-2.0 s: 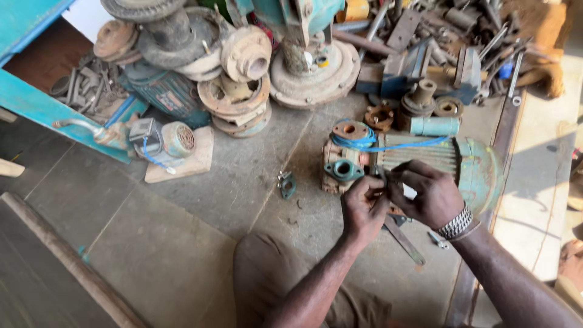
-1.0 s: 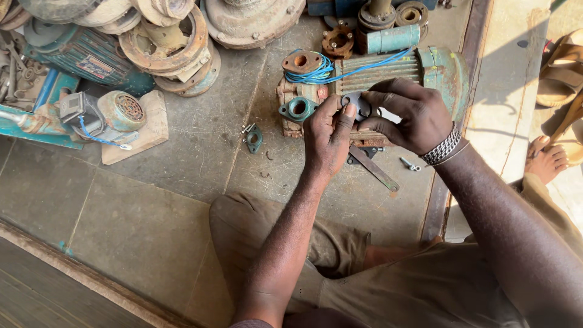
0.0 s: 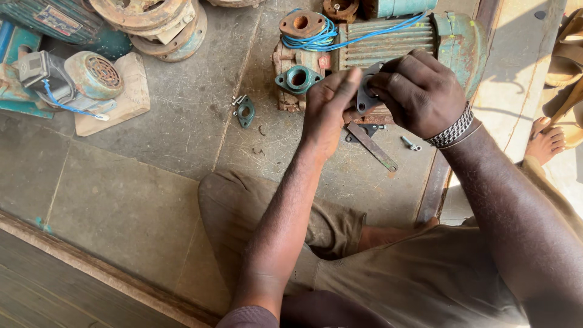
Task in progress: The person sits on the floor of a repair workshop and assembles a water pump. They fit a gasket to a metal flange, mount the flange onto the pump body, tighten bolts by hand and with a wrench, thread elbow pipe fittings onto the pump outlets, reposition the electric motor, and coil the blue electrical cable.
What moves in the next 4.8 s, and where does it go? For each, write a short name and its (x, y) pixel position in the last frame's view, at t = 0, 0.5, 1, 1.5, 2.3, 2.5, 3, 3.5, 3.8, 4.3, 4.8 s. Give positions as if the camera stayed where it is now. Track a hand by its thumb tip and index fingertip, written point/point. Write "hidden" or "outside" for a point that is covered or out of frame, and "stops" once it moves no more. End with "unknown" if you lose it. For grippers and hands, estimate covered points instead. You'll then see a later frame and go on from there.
black oval rubber gasket: (368, 88) (369, 84) (367, 82) (367, 83) (351, 76) (349, 75) (370, 81) stops
left hand: (356, 78)/(367, 83) (359, 88)/(367, 83) (364, 73)/(368, 82) (360, 78)/(366, 85) (333, 76)/(341, 83) (331, 80)/(337, 74) (356, 90)/(355, 85) (359, 82)/(358, 91) (357, 84)/(355, 93) (357, 92)/(355, 91) (359, 85)/(356, 88)
right hand: (377, 92)/(377, 79) (378, 73)/(385, 74) (377, 83)/(374, 75) (380, 70)/(388, 72) (418, 51)/(416, 54) (519, 15)/outside (363, 97)/(366, 85) (365, 100)/(371, 92) (367, 98)/(372, 89) (372, 98)/(376, 91) (371, 94)/(377, 84)

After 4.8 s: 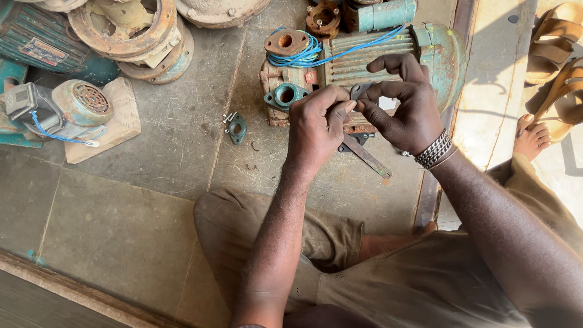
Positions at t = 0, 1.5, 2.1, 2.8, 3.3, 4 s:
black oval rubber gasket: (360, 93) (374, 83) (376, 81) (369, 92) (366, 91) (361, 89)
left hand: (348, 101)/(345, 104) (353, 100)/(358, 89) (358, 102)/(355, 96) (354, 101)/(355, 90) (361, 101)/(357, 97) (348, 95)/(346, 94)
right hand: (360, 109)/(365, 98) (368, 97)/(370, 97) (367, 100)/(370, 90) (372, 97)/(371, 93) (369, 101)/(372, 89) (362, 101)/(362, 97)

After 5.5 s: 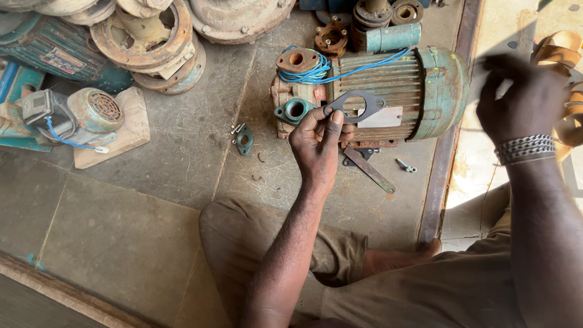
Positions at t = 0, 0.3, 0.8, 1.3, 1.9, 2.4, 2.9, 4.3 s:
black oval rubber gasket: (355, 106) (368, 112) (376, 115) (378, 118) (353, 104) (363, 115) (357, 149) (309, 124)
teal oval metal flange: (295, 110) (295, 110) (295, 110) (295, 110) (295, 110) (295, 110) (295, 110) (260, 110)
left hand: (337, 115)/(338, 114) (353, 120)/(353, 108) (362, 123)/(361, 120) (363, 126)/(369, 115) (336, 112)/(337, 113) (347, 122)/(345, 118) (333, 145)/(322, 142) (274, 132)/(263, 97)
right hand: (494, 71)/(482, 64) (391, 120)/(396, 110) (376, 128)/(381, 119) (376, 126)/(375, 121) (562, 54)/(554, 49) (484, 72)/(488, 68) (357, 164)/(355, 132) (311, 142)/(322, 91)

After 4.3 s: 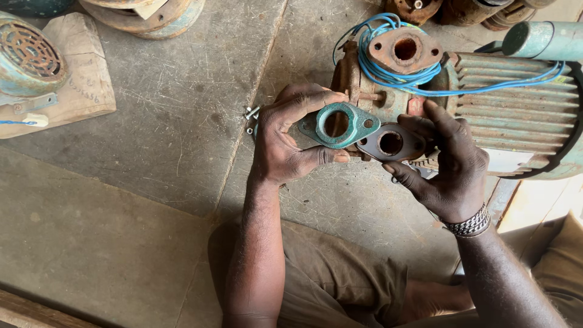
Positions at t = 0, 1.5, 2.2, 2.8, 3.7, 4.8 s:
teal oval metal flange: (338, 125) (405, 147) (395, 148) (395, 147) (395, 142) (395, 142)
left hand: (350, 159)/(338, 97) (397, 187)/(407, 122) (388, 187)/(400, 124) (387, 184)/(401, 124) (338, 121)/(330, 77) (396, 204)/(393, 195)
right hand: (384, 166)/(430, 102) (405, 170)/(448, 116) (402, 171)/(452, 111) (404, 168)/(442, 119) (458, 175)/(456, 171) (442, 171)/(445, 169)

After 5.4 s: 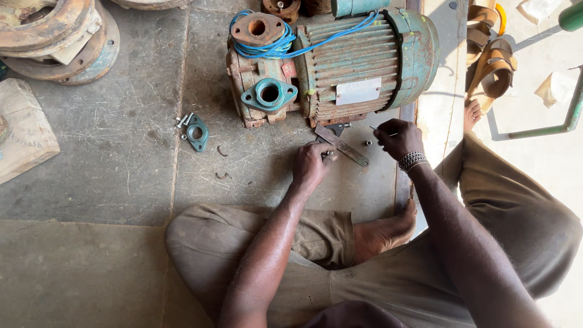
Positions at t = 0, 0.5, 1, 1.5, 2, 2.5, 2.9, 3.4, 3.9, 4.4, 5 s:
teal oval metal flange: (269, 94) (269, 94) (268, 92) (275, 91) (273, 92) (269, 94) (269, 94) (269, 94) (268, 95) (260, 104) (267, 96)
short steel hex bolt: (375, 129) (364, 138) (298, 92) (293, 92) (288, 91) stops
short steel hex bolt: hidden hidden hidden (343, 125) (343, 125) (343, 125) (349, 128) (355, 130) (245, 90) (246, 94) (246, 98)
small steel hex nut: (329, 153) (330, 156) (327, 155) (327, 155) (327, 155) (330, 159) (331, 161) (312, 150) hidden hidden (293, 145)
left hand: (336, 157)/(333, 149) (335, 161)/(334, 147) (280, 107)/(240, 79) (288, 107)/(261, 78) (286, 109)/(252, 78) (339, 151)/(332, 150) (334, 159)/(329, 156) (321, 153)/(316, 149) (270, 107)/(258, 87) (268, 99)/(258, 82) (298, 145)/(295, 143)
right hand: (374, 131)/(376, 133) (362, 138)/(367, 135) (318, 100)/(316, 89) (302, 81)/(299, 80) (352, 100)/(348, 96) (359, 129)/(358, 127) (343, 128)/(348, 120) (357, 130)/(359, 123) (268, 87)/(262, 79) (271, 92)/(262, 88) (319, 181)/(316, 177)

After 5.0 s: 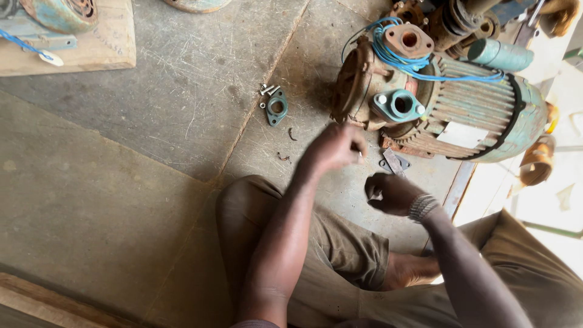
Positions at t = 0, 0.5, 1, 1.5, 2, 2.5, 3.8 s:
teal oval metal flange: (401, 106) (401, 106) (402, 109) (392, 111) (385, 113) stops
short steel hex bolt: (420, 109) (420, 109) (420, 109) (409, 114) (403, 114) hidden hidden
small steel hex nut: (359, 156) (350, 169) (357, 172) (365, 175) stops
small steel hex nut: hidden hidden (357, 118) (344, 107) hidden hidden hidden
left hand: (361, 157)/(360, 154) (345, 166)/(356, 158) (373, 111)/(382, 100) (370, 108)/(376, 97) (366, 108)/(370, 100) (366, 104)/(370, 97) (374, 105)/(375, 101)
right hand: (367, 198)/(365, 192) (370, 162)/(367, 161) (345, 121)/(345, 111) (338, 114)/(328, 102) (342, 109)/(330, 107) (353, 95)/(331, 102) (364, 98)/(348, 100)

